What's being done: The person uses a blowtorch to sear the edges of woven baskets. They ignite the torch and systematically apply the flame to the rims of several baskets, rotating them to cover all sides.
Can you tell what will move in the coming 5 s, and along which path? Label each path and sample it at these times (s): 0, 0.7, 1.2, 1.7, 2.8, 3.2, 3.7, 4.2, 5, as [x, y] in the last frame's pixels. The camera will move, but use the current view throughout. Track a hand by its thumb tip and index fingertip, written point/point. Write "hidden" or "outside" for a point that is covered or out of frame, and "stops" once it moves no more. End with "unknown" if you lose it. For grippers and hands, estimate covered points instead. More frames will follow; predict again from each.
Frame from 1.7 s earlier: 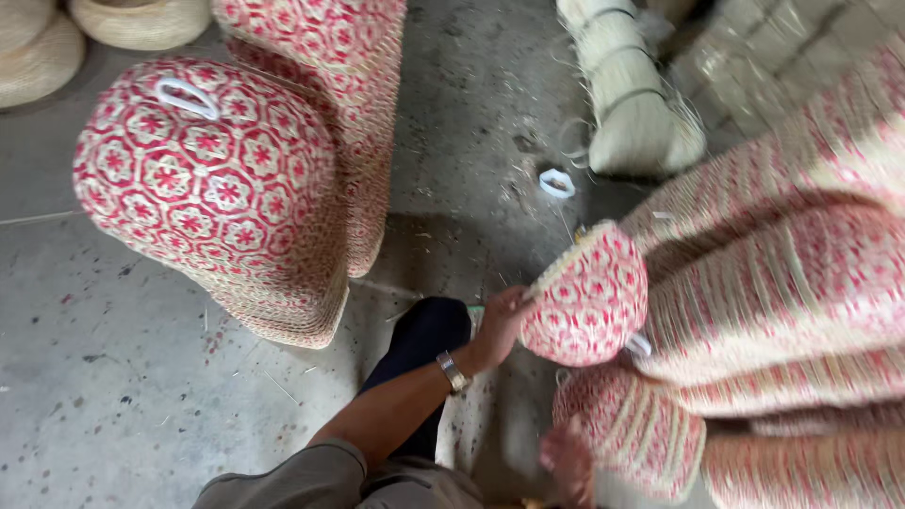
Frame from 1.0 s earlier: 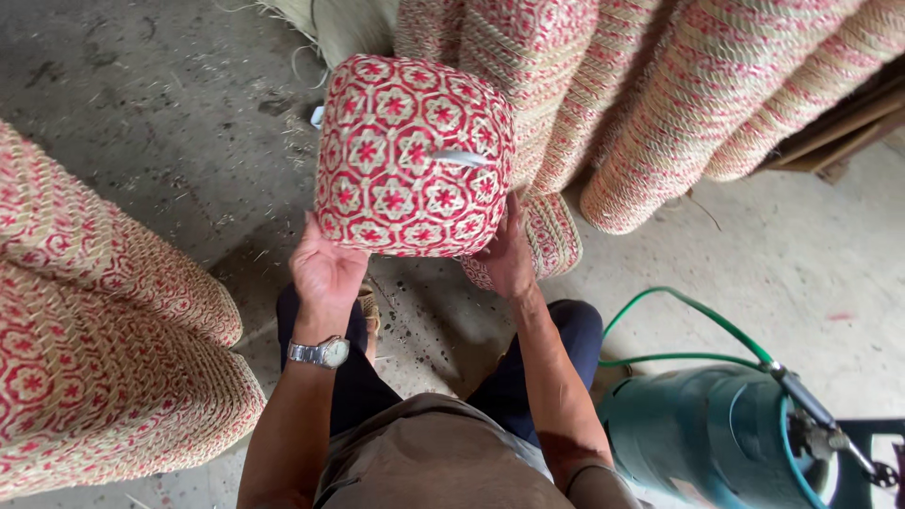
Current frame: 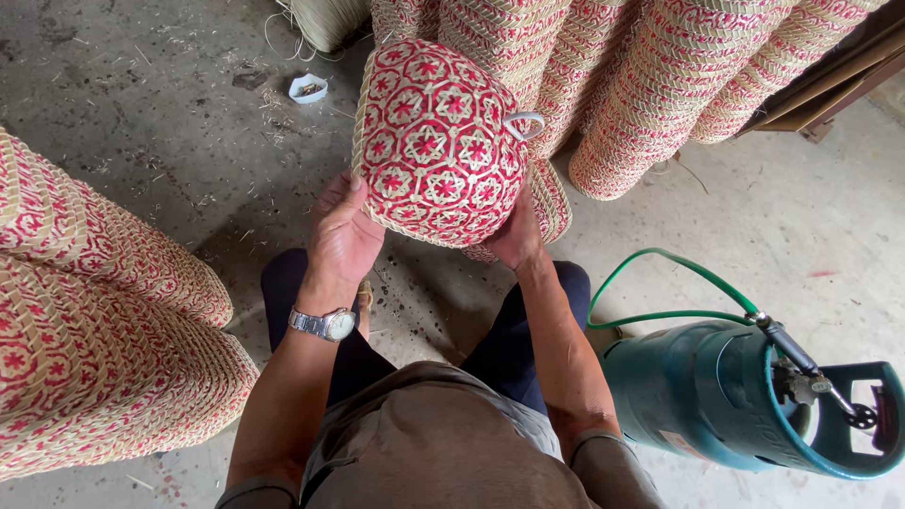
red patterned woven basket: [440, 144] [247, 98] outside outside outside outside hidden hidden hidden
left hand: [355, 181]/[362, 175] [163, 252]/[129, 205] outside outside outside outside [226, 376]/[187, 363] [316, 348]/[309, 321] [784, 281]/[834, 250]
right hand: [532, 177]/[488, 171] [407, 165]/[384, 136] outside outside outside [5, 420]/outside [401, 287]/[402, 258] [519, 279]/[537, 252] outside

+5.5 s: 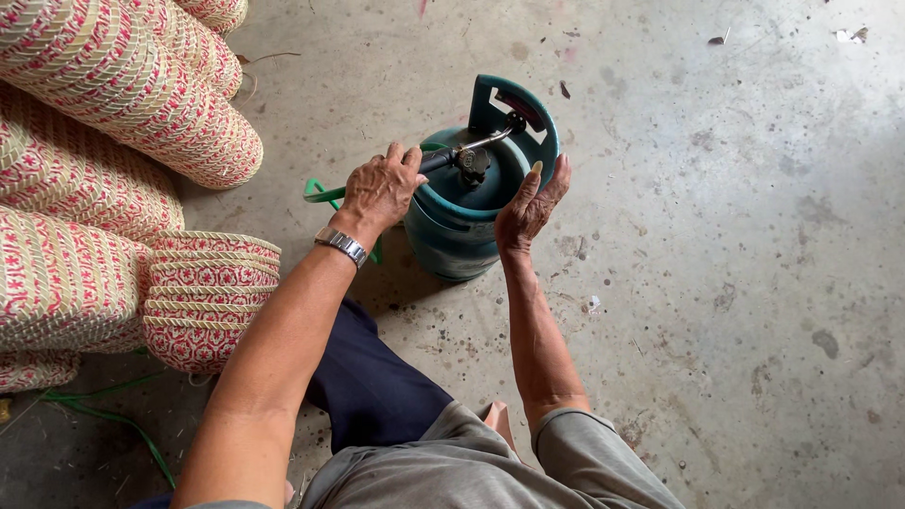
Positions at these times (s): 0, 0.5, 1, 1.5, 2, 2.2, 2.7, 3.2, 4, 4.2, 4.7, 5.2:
blowtorch with green hose: [460, 151] [428, 149] [368, 144] [23, 301] outside outside outside [73, 500] [80, 488] [112, 469] [126, 456] [139, 451]
red lighter: [520, 109] [520, 109] [520, 109] [510, 114] [488, 138] [377, 196] hidden hidden hidden hidden hidden hidden
left hand: [425, 178]/[412, 158] [377, 168]/[378, 142] [302, 175]/[300, 146] [98, 369]/[111, 343] outside/[71, 478] outside/[105, 492] outside outside/[141, 508] [210, 466]/[165, 476] [224, 462]/[191, 472] [245, 460]/[214, 463] [258, 445]/[231, 451]
right hand: [537, 176]/[563, 157] [535, 178]/[555, 159] [534, 169]/[555, 153] [506, 131]/[516, 124] [493, 149]/[498, 144] [389, 204]/[388, 205] [210, 498]/[204, 492] [207, 505]/[190, 491] outside/[124, 485] outside/[149, 475] [121, 484]/[174, 464] [134, 481]/[182, 459]

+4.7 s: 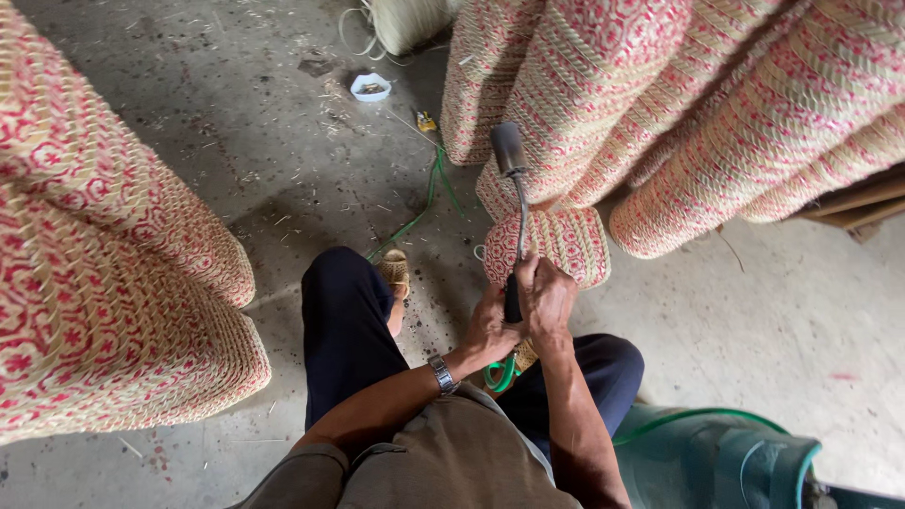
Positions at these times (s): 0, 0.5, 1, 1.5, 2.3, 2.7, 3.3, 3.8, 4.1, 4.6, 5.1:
blowtorch with green hose: [522, 240] [518, 244] [518, 245] [517, 238] [537, 245] [581, 237] [593, 266] [587, 250] [579, 238] [584, 273] [563, 272]
red lighter: hidden hidden hidden hidden hidden [504, 284] [473, 193] [481, 207] [490, 204] [461, 163] [459, 156]
left hand: [537, 324]/[523, 300] [537, 326]/[522, 306] [539, 327]/[524, 304] [539, 324]/[527, 312] [546, 320]/[532, 292] [524, 286]/[530, 270] [486, 199]/[491, 178] [501, 211]/[503, 206] [507, 206]/[509, 204] [469, 165]/[476, 164] [463, 159]/[469, 167]
right hand: [528, 252]/[531, 277] [524, 257]/[533, 279] [525, 256]/[532, 277] [523, 260]/[527, 269] [529, 292]/[539, 285] [572, 282]/[570, 283] [583, 304]/[585, 320] [571, 286]/[577, 303] [563, 275]/[571, 293] [578, 310]/[581, 330] [566, 315]/[572, 327]

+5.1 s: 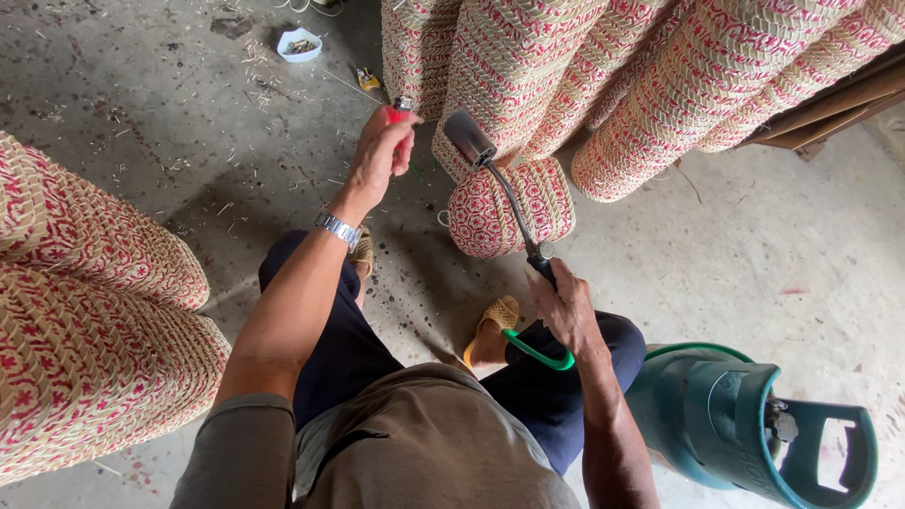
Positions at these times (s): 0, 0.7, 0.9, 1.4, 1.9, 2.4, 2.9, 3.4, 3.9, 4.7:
blowtorch with green hose: [523, 230] [525, 228] [529, 225] [531, 224] [532, 224] [531, 223] [585, 201] [573, 150] [594, 160] [609, 164]
red lighter: [399, 113] [421, 118] [431, 116] [439, 117] [439, 119] [439, 129] [466, 216] [674, 241] [831, 353] [831, 357]
left hand: [403, 116]/[411, 125] [396, 80]/[430, 128] [416, 79]/[434, 128] [427, 83]/[440, 117] [428, 92]/[440, 125] [431, 108]/[442, 142] [470, 220]/[475, 220] [661, 253]/[668, 242] [814, 339]/[826, 340] [818, 346]/[823, 344]
right hand: [531, 274]/[537, 285] [532, 270]/[536, 288] [536, 268]/[540, 288] [535, 266]/[538, 284] [535, 264]/[538, 283] [535, 263]/[538, 283] [568, 242]/[564, 259] [538, 216]/[540, 217] [587, 214]/[591, 214] [618, 233]/[619, 234]

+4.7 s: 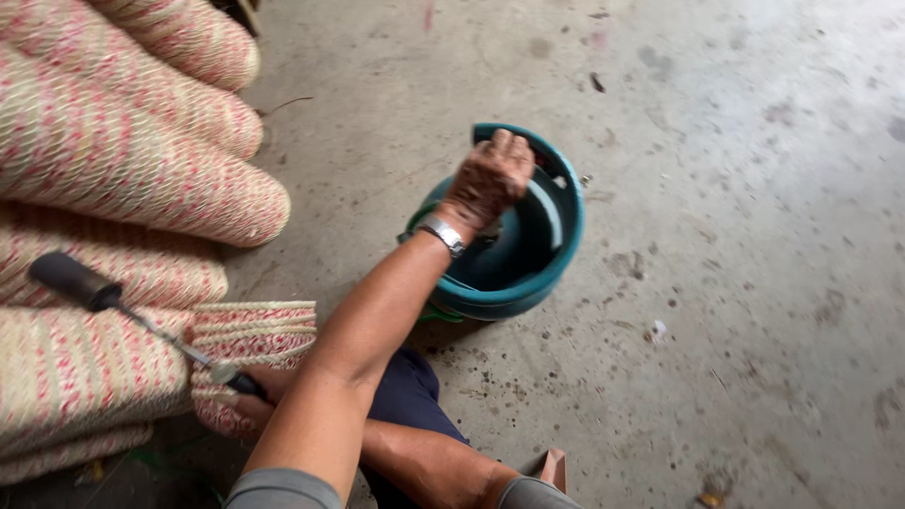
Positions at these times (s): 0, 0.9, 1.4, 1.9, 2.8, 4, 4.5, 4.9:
blowtorch with green hose: [191, 353] [227, 444] outside outside outside outside [263, 435] [308, 328]
red lighter: [537, 157] [643, 172] stops
left hand: [523, 162]/[523, 154] outside outside outside outside outside [265, 488]/[253, 481] [319, 367]/[301, 354]
right hand: [292, 347]/[304, 331] [251, 479]/[273, 468] outside outside outside outside [288, 469]/[303, 451] [313, 368]/[333, 380]

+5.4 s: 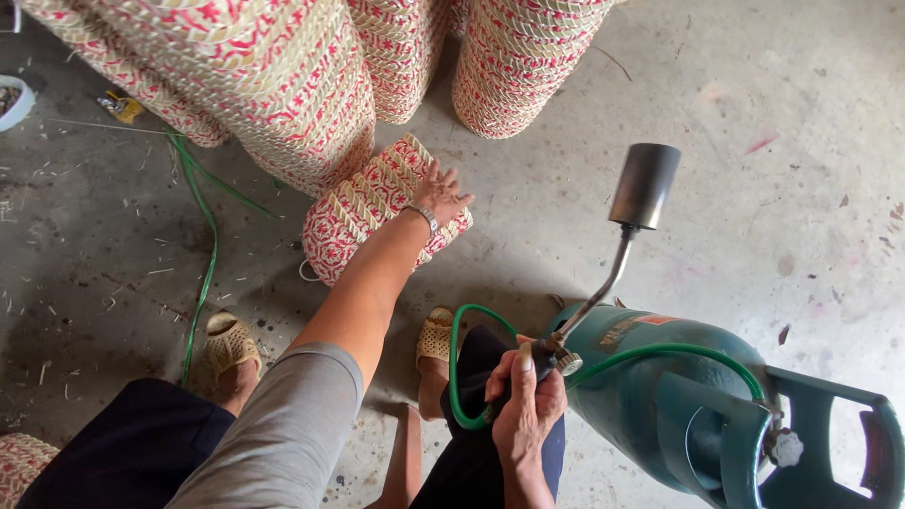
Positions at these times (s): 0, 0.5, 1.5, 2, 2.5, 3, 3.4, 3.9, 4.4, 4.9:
blowtorch with green hose: [583, 314] [558, 313] [412, 306] [409, 300] [406, 291] [466, 285] [405, 361] [295, 460] [316, 483] [351, 470]
short stack of nested woven baskets: [382, 209] [356, 271] [286, 494] [295, 483] [312, 429] [318, 500] stops
red patterned woven basket: hidden [360, 230] [286, 366] [271, 399] [275, 387] [228, 395] [5, 369] outside outside outside
left hand: [456, 204]/[468, 196] [358, 269]/[352, 275] [365, 366]/[356, 374] [354, 386]/[348, 389] [357, 367]/[348, 389] [298, 388]/[297, 376] [96, 404]/[77, 378] outside outside outside
right hand: [527, 355]/[521, 339] [517, 350]/[505, 356] [362, 349]/[404, 341] [365, 339]/[413, 327] [366, 334]/[412, 322] [422, 315]/[448, 313] [416, 402]/[433, 416] outside/[390, 483] outside/[421, 501] outside/[449, 499]

